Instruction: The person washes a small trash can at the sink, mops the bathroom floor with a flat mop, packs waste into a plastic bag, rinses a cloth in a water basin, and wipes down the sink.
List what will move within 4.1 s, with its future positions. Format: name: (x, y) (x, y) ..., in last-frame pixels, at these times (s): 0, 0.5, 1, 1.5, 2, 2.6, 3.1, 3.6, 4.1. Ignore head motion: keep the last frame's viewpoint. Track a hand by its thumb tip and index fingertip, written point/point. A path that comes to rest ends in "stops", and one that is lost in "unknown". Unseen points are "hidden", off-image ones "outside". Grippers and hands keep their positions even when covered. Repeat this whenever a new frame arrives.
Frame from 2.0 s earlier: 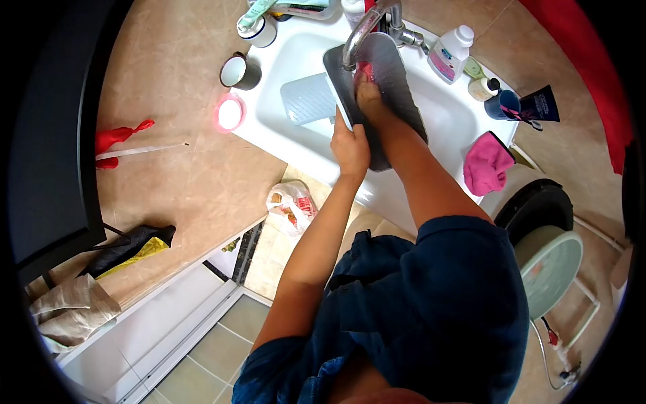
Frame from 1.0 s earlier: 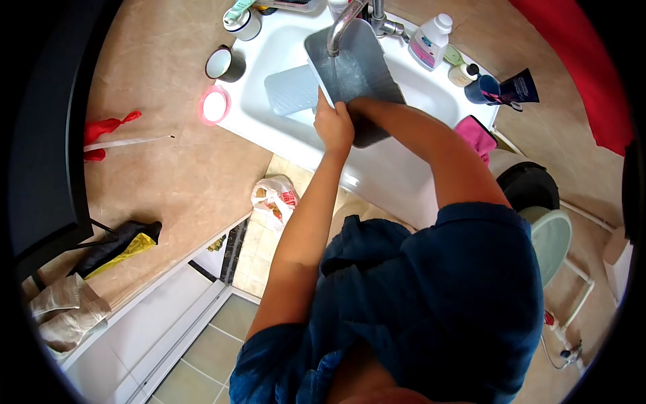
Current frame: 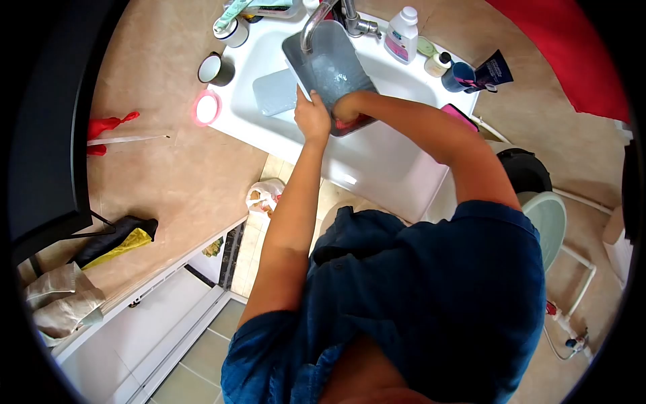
gray plastic trash can: (330, 78) (335, 77) (343, 78) (361, 95) (328, 118) (310, 111) (312, 97) (321, 96) (335, 100)
red scouring pad: (345, 122) (399, 87) (400, 105) stops
left hand: (314, 93)/(302, 83) (314, 86)/(302, 81) (315, 107)/(305, 98) (322, 67)/(321, 76) (283, 115)/(292, 119) (245, 125)/(253, 126) (250, 99)/(239, 92) (285, 85)/(266, 73) (363, 75)/(355, 62)
right hand: (348, 121)/(345, 121) (407, 90)/(405, 86) (340, 140)/(341, 135) (339, 106)/(346, 103) (320, 81)/(330, 87) (338, 62)/(336, 71) (366, 58)/(358, 57) (365, 61)/(361, 65) (372, 64)/(366, 66)

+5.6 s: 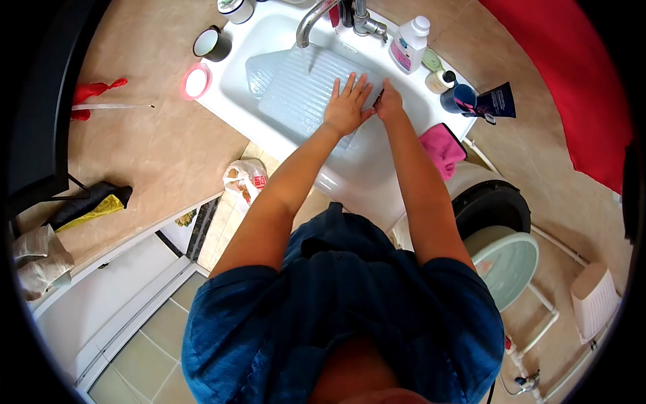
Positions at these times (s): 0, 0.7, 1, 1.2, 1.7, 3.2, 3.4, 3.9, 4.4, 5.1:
gray plastic trash can: (316, 96) (321, 102) (325, 106) (332, 107) (332, 98) (322, 88) (320, 87) (322, 91) (316, 89) (331, 113)
gray ribbed trash can lid: (262, 74) (262, 74) (262, 74) (262, 74) (262, 74) (262, 74) (262, 74) (262, 74) (245, 71) (195, 151)
left hand: (372, 111)/(371, 86) (275, 93)/(261, 89) (281, 72)/(264, 63) (327, 78)/(307, 63) (373, 74)/(358, 53) (327, 76)/(306, 57) (335, 108)/(320, 81) (264, 91)/(249, 84) (248, 76)/(233, 80) (223, 80)/(219, 80)
right hand: (386, 78)/(375, 78) (348, 115)/(353, 112) (379, 70)/(364, 77) (397, 70)/(372, 77) (381, 81)/(384, 86) (381, 60)/(360, 59) (383, 62)/(363, 64) (332, 110)/(339, 102) (355, 103)/(351, 98) (385, 123)/(377, 116)

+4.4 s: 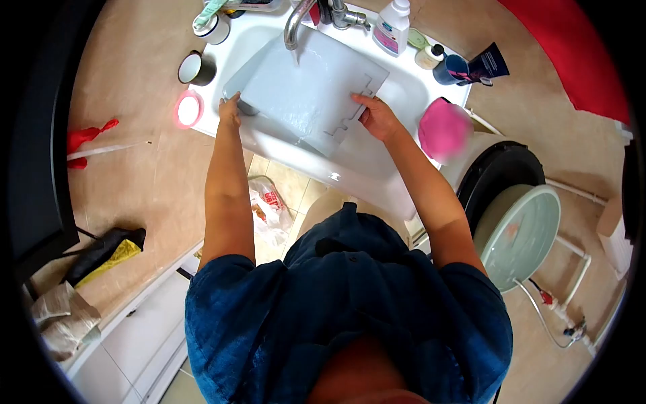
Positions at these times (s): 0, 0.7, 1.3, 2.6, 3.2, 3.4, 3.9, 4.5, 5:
gray plastic trash can: (314, 89) (335, 105) (362, 117) (372, 108) (465, 174) (479, 205) (454, 186) (445, 196) (445, 196)
gray ribbed trash can lid: (242, 81) (223, 136) (254, 272) (238, 332) (334, 341) (350, 263) (401, 266) (482, 257) (508, 256)
left hand: (239, 93)/(225, 100) (216, 100)/(212, 102) (199, 147)/(190, 136) (193, 166)/(180, 160) (296, 150)/(287, 122) (327, 120)/(318, 93) (334, 96)/(323, 71) (275, 79)/(297, 40) (449, 133)/(445, 124)
right hand: (355, 94)/(350, 91) (389, 108)/(378, 103) (407, 126)/(399, 115) (429, 153)/(431, 131) (472, 240)/(478, 225) (463, 253)/(462, 241) (431, 226)/(432, 212) (498, 236)/(528, 205) (536, 234)/(543, 207)

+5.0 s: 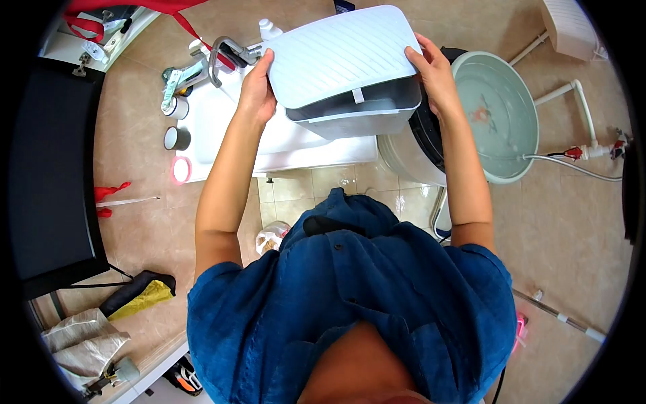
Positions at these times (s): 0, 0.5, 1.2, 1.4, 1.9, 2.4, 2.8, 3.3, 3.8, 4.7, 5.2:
gray ribbed trash can lid: (343, 57) (384, 38) (420, 51) (424, 53) (385, 43) (331, 33) (346, 37) (360, 17) (347, 49) (341, 51) (339, 53)
left hand: (269, 49)/(283, 52) (261, 60)/(258, 61) (266, 68)/(267, 56) (262, 69)/(263, 56) (270, 31)/(279, 31) (257, 30)/(280, 21) (315, 77)/(317, 58) (356, 88)/(361, 74) (270, 90)/(277, 85) (286, 109)/(276, 95) (287, 114)/(286, 114)
right hand: (407, 47)/(409, 36) (450, 55)/(443, 50) (479, 86)/(474, 82) (481, 88)/(476, 84) (457, 61)/(451, 52) (408, 11)/(415, 12) (384, 41)/(380, 35) outside (382, 19)/(358, 1) (369, 8)/outside unknown

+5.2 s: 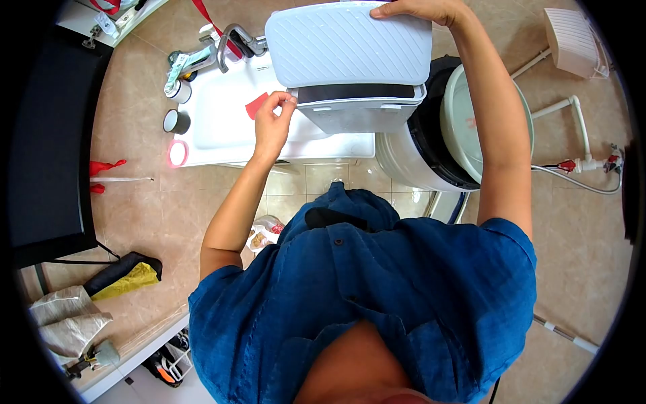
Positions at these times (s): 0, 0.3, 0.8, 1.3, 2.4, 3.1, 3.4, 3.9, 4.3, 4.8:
gray plastic trash can: (358, 108) (358, 108) (358, 108) (358, 108) (354, 117) (346, 117) (348, 115) (359, 120) (406, 165) (444, 261)
gray ribbed trash can lid: (349, 47) (351, 50) (353, 54) (353, 54) (356, 74) (354, 79) (359, 83) (366, 121) (428, 194) (458, 327)
left hand: (293, 100)/(292, 101) (296, 102)/(294, 101) (316, 114)/(307, 104) (318, 114)/(305, 107) (320, 113)/(276, 83) (295, 53)/(300, 49) (297, 47)/(316, 52) (338, 85)/(347, 89) (412, 150)/(416, 148) (474, 294)/(469, 287)

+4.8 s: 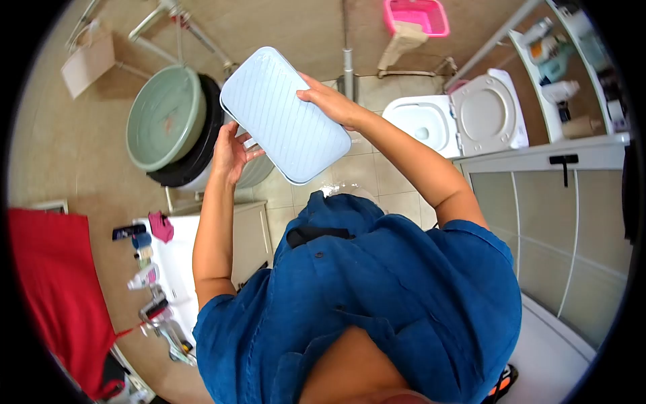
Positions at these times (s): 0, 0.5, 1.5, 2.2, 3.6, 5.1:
gray plastic trash can: (278, 129) (355, 120) (439, 81) (439, 61) (434, 46) (444, 46)
gray ribbed trash can lid: (285, 114) (388, 84) (516, 104) (473, 108) (445, 100) (446, 83)
left hand: (233, 119)/(248, 117) (343, 65)/(348, 75) (423, 71)/(424, 77) (426, 61)/(429, 66) (426, 47)/(431, 48) (433, 62)/(434, 67)
right hand: (300, 94)/(292, 76) (412, 73)/(400, 66) (520, 108)/(524, 104) (478, 121)/(479, 112) (448, 110)/(451, 105) (456, 86)/(461, 82)

